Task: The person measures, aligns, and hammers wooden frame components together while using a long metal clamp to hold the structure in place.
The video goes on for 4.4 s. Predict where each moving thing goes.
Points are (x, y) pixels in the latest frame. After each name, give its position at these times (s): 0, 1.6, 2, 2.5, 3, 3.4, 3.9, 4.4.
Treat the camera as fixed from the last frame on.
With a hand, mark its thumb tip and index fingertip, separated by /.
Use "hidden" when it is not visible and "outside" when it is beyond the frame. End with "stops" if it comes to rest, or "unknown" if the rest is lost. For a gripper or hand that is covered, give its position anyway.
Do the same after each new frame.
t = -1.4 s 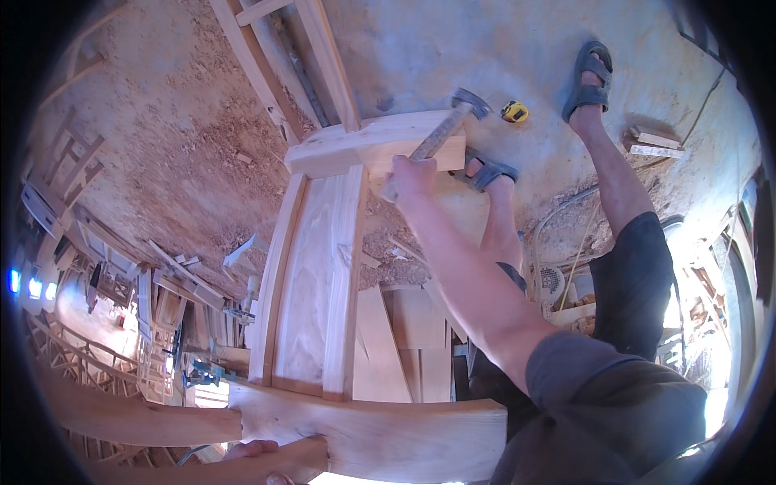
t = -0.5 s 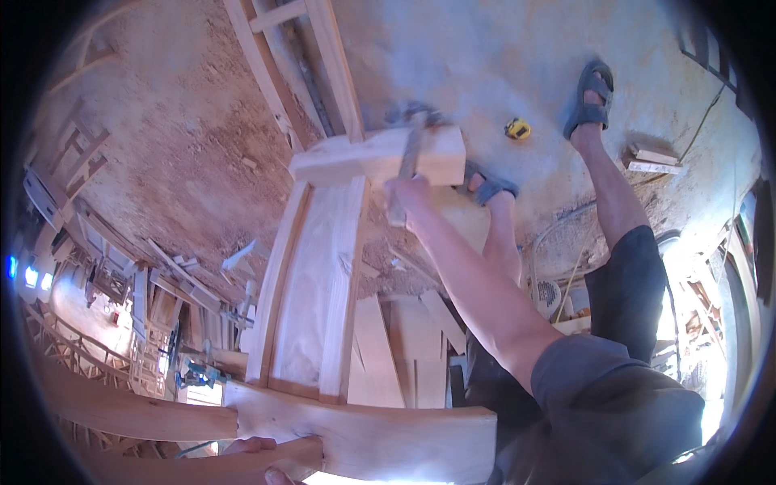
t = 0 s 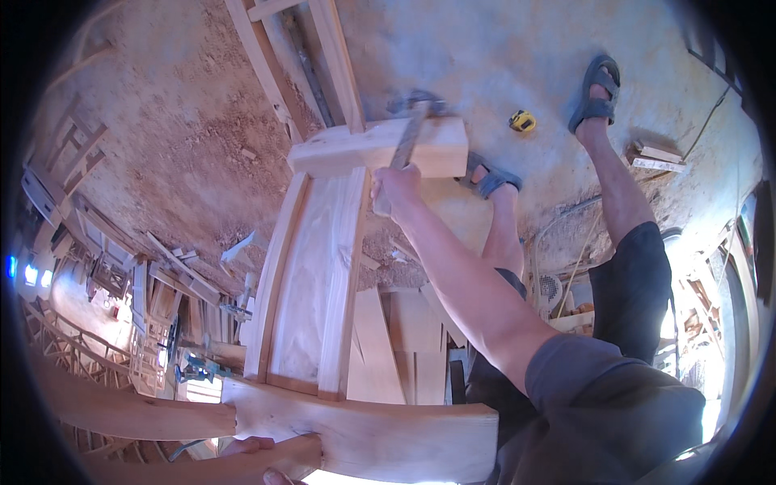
hatchet-style hammer with wooden handle: (406, 145) (440, 153) (503, 118) (507, 109) (583, 126) (728, 148) hidden hidden
yellow tape measure: (523, 121) (523, 121) (523, 121) (521, 115) (616, 167) hidden hidden hidden
right hand: (373, 173)/(374, 176) (433, 196)/(437, 190) (515, 149)/(523, 137) (521, 124)/(531, 106) (592, 146)/(593, 157) (746, 157)/(739, 169) unknown

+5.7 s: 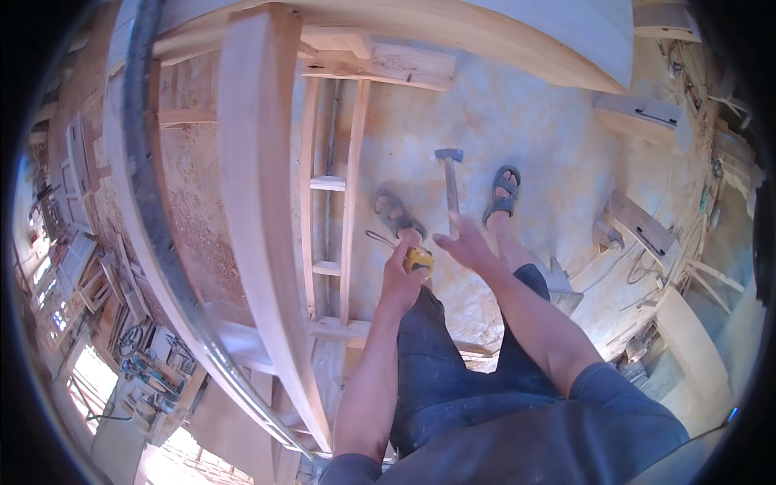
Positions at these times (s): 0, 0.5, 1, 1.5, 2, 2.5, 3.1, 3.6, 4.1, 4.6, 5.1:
hatchet-style hammer with wooden handle: (452, 196) (471, 186) stops
yellow tape measure: (418, 261) (451, 264) (441, 250) (465, 150) (484, 118) (468, 101) (467, 101) (468, 101) (466, 104) (459, 104) (471, 130)
left hand: (430, 271)/(419, 242) (460, 264)/(454, 247) (429, 251)/(417, 230) (387, 136)/(366, 120) (320, 147)/(299, 140) (362, 201)/(353, 187) (356, 187)/(344, 176) (355, 183)/(343, 172) (353, 179)/(341, 168) (352, 179)/(340, 168) (315, 189)/(301, 179)
right hand: (439, 235)/(446, 228) (462, 267)/(450, 248) (443, 266)/(425, 236) (468, 157)/(465, 151) (478, 116)/(481, 119) (461, 97)/(461, 97) (462, 98)/(461, 97) (465, 98)/(464, 98) (462, 99)/(468, 99) (455, 102)/(460, 102) (471, 130)/(485, 120)

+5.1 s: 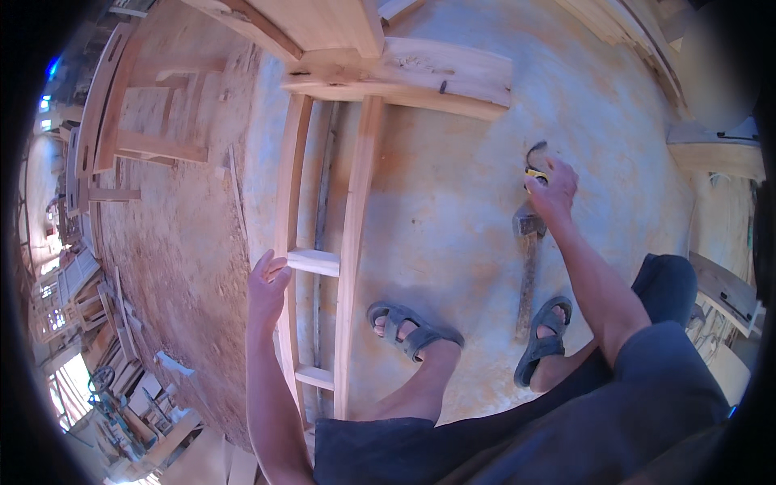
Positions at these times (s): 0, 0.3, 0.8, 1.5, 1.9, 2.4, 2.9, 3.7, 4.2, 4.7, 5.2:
hatchet-style hammer with wooden handle: (529, 269) (529, 269) (450, 218) (385, 176) (504, 193) (403, 182) (405, 197) (412, 194) (425, 176) (435, 152) (258, 58)
left hand: (288, 268)/(272, 249) (290, 210)/(260, 194) (301, 189)/(283, 181) (303, 184)/(288, 179) (303, 183)/(290, 185) (300, 182)/(286, 189) (300, 180)/(287, 189) (298, 181)/(285, 181) (305, 117)/(292, 90) (303, 205)/(291, 200) (300, 210)/(294, 208)
right hand: (532, 182)/(550, 166) (519, 274)/(535, 266) (441, 226)/(449, 223) (379, 155)/(383, 159) (501, 173)/(503, 177) (401, 174)/(402, 181) (436, 183)/(435, 188) (406, 188)/(410, 191) (417, 184)/(423, 182) (428, 170)/(434, 157) (259, 56)/(252, 52)

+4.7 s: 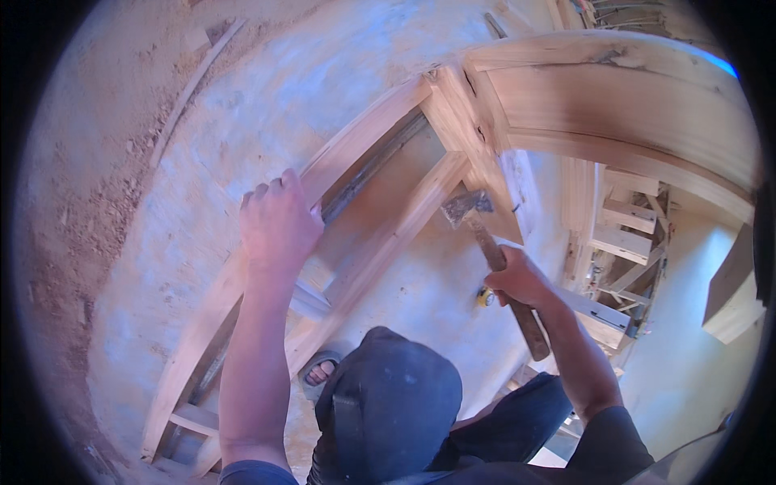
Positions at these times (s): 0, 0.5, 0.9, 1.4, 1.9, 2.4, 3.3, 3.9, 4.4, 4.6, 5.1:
hatchet-style hammer with wooden handle: (497, 264) (474, 30) (441, 16) (433, 40) (458, 51) (491, 77) (375, 185) (505, 285) (523, 316) (521, 313) (511, 319)
left hand: (314, 203)/(299, 182) (303, 205)/(295, 195) (300, 201)/(298, 192) (305, 201)/(301, 192) (304, 202)/(301, 189) (304, 202)/(300, 190) (304, 201)/(292, 188) (322, 194)/(304, 167) (242, 230)/(203, 198) (228, 253)/(186, 229) (266, 270)/(220, 243)
right hand: (490, 277)/(493, 267) (496, 44)/(488, 26) (446, 12)/(438, 7) (441, 40)/(431, 38) (463, 36)/(461, 35) (502, 85)/(497, 71) (391, 138)/(391, 148) (503, 299)/(507, 289) (514, 320)/(518, 315) (519, 315)/(517, 315) (502, 307)/(503, 312)

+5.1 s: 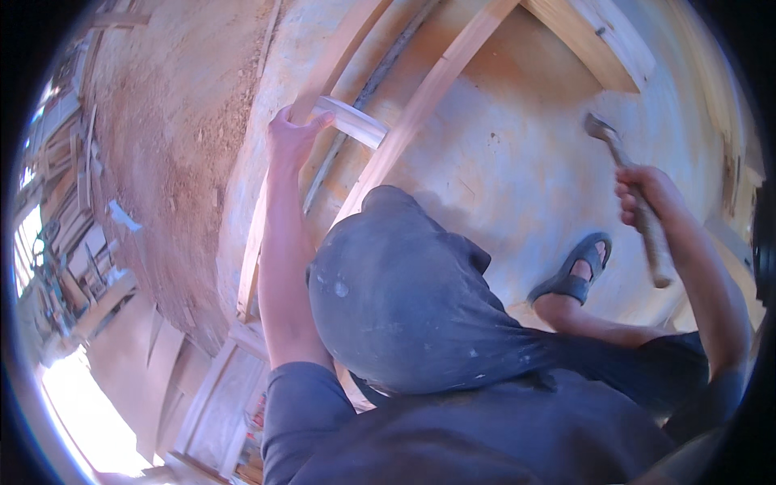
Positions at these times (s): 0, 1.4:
hatchet-style hammer with wooden handle: (633, 192) (653, 195)
left hand: (333, 118)/(303, 109) (295, 117)/(289, 117)
right hand: (618, 170)/(622, 180) (646, 212)/(648, 203)

